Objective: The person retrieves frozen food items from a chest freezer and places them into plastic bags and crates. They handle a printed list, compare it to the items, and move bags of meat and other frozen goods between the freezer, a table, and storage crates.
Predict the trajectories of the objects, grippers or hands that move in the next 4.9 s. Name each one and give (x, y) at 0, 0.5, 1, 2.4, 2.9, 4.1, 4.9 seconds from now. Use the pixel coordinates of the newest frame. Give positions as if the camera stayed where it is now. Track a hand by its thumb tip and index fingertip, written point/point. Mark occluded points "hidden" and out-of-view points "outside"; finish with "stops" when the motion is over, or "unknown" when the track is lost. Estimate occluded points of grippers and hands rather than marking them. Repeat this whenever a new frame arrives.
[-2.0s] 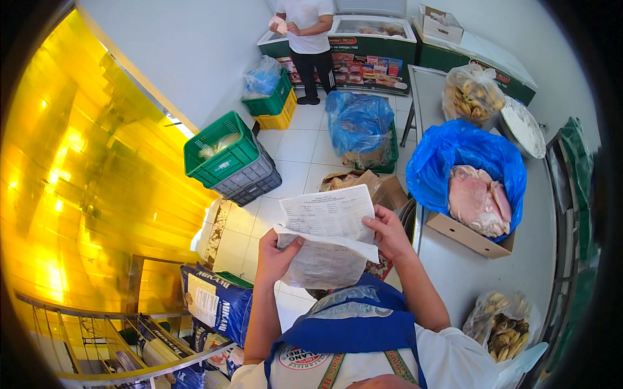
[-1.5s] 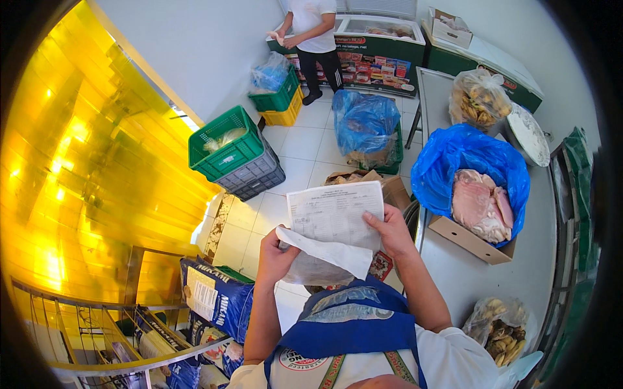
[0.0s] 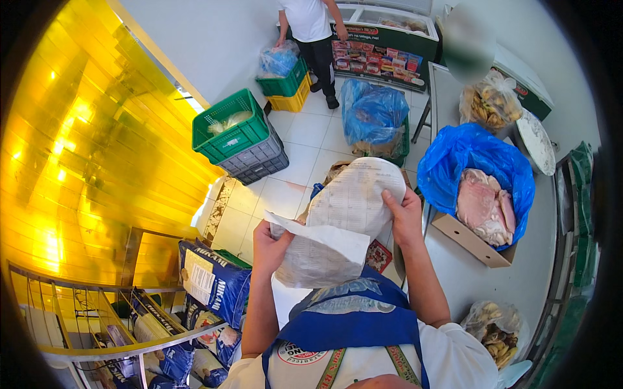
printed paper form: (354, 200) (378, 206) (356, 217) (258, 241) (257, 251) (281, 239) (380, 238)
crumpled printed paper sheet: (318, 253) (276, 253) (284, 233) (189, 256) (189, 258) hidden hidden
left hand: (294, 228)/(293, 220) (253, 237)/(230, 220) (286, 219)/(293, 211) (177, 241)/(192, 236) (195, 267)/(199, 254) (254, 235)/(248, 209) (359, 221)/(355, 202)
right hand: (385, 194)/(382, 183) (411, 192)/(410, 182) (390, 193)/(385, 184) (278, 230)/(280, 220) (270, 243)/(263, 236) (319, 225)/(310, 226) (415, 238)/(405, 235)

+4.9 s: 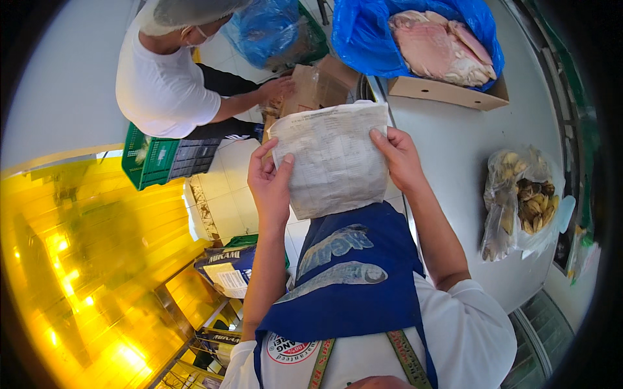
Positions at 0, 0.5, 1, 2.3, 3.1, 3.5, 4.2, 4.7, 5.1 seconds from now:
printed paper form: (331, 158) (339, 158) (322, 176) (362, 146) (366, 140) (361, 140) (361, 134) stops
torn brown cardboard box: (316, 89) (316, 89) (316, 89) (316, 89) (262, 110) (285, 111) (303, 116) stops
left hand: (292, 157)/(274, 139) (303, 160)/(291, 144) (289, 182)/(276, 170) (313, 220)/(311, 215) (327, 142)/(327, 136) (332, 162)/(330, 158) (341, 123)/(346, 123) (335, 125)/(337, 123) (334, 126)/(336, 124)
right hand: (373, 132)/(360, 133) (382, 139)/(370, 140) (353, 153)/(345, 157) (379, 144)/(371, 136) (384, 142)/(372, 133) (381, 138)/(370, 128) (382, 115)/(380, 113) (385, 110)/(381, 113) (389, 109)/(382, 115)

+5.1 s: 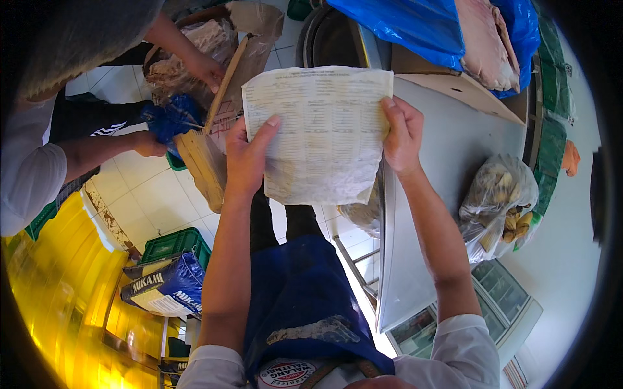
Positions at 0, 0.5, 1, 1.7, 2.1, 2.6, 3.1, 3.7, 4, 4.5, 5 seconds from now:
printed paper form: (319, 132) (319, 132) (327, 132) (340, 117) (339, 114) (321, 126) (321, 125) (329, 127) (333, 128) (332, 128) (337, 124)
torn brown cardboard box: (216, 92) (216, 92) (216, 92) (230, 132) (229, 108) (228, 104) (225, 91) (218, 86) (223, 92) (222, 102) (226, 107)
left hand: (275, 119)/(274, 112) (274, 121)/(275, 115) (270, 125)/(262, 118) (274, 156)/(259, 141) (262, 164)/(249, 151) (251, 155)/(225, 145) (226, 153)/(206, 145) (246, 145)/(218, 120) (268, 141)/(238, 117) (273, 150)/(247, 128) (285, 164)/(268, 142)
right hand: (386, 100)/(366, 105) (388, 99)/(368, 110) (375, 103)/(364, 102) (392, 92)/(382, 87) (383, 88)/(378, 85) (365, 89)/(364, 87) (365, 91)/(366, 92) (370, 89)/(367, 89) (371, 89)/(368, 89) (373, 88)/(369, 84) (376, 85)/(372, 80)

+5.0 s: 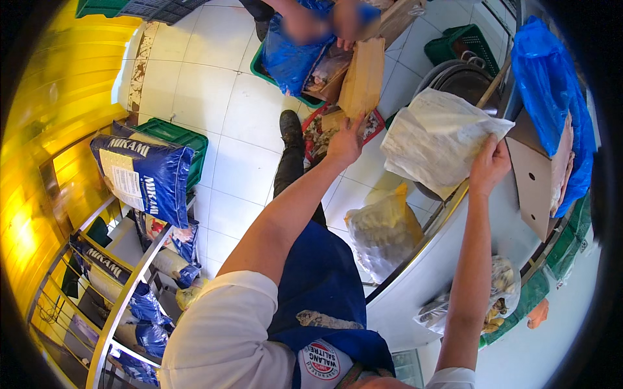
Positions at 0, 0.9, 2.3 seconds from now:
torn brown cardboard box: (362, 58) (359, 56) (365, 43)
left hand: (358, 140)/(361, 113) (358, 154)/(363, 133) (332, 155)/(341, 134)

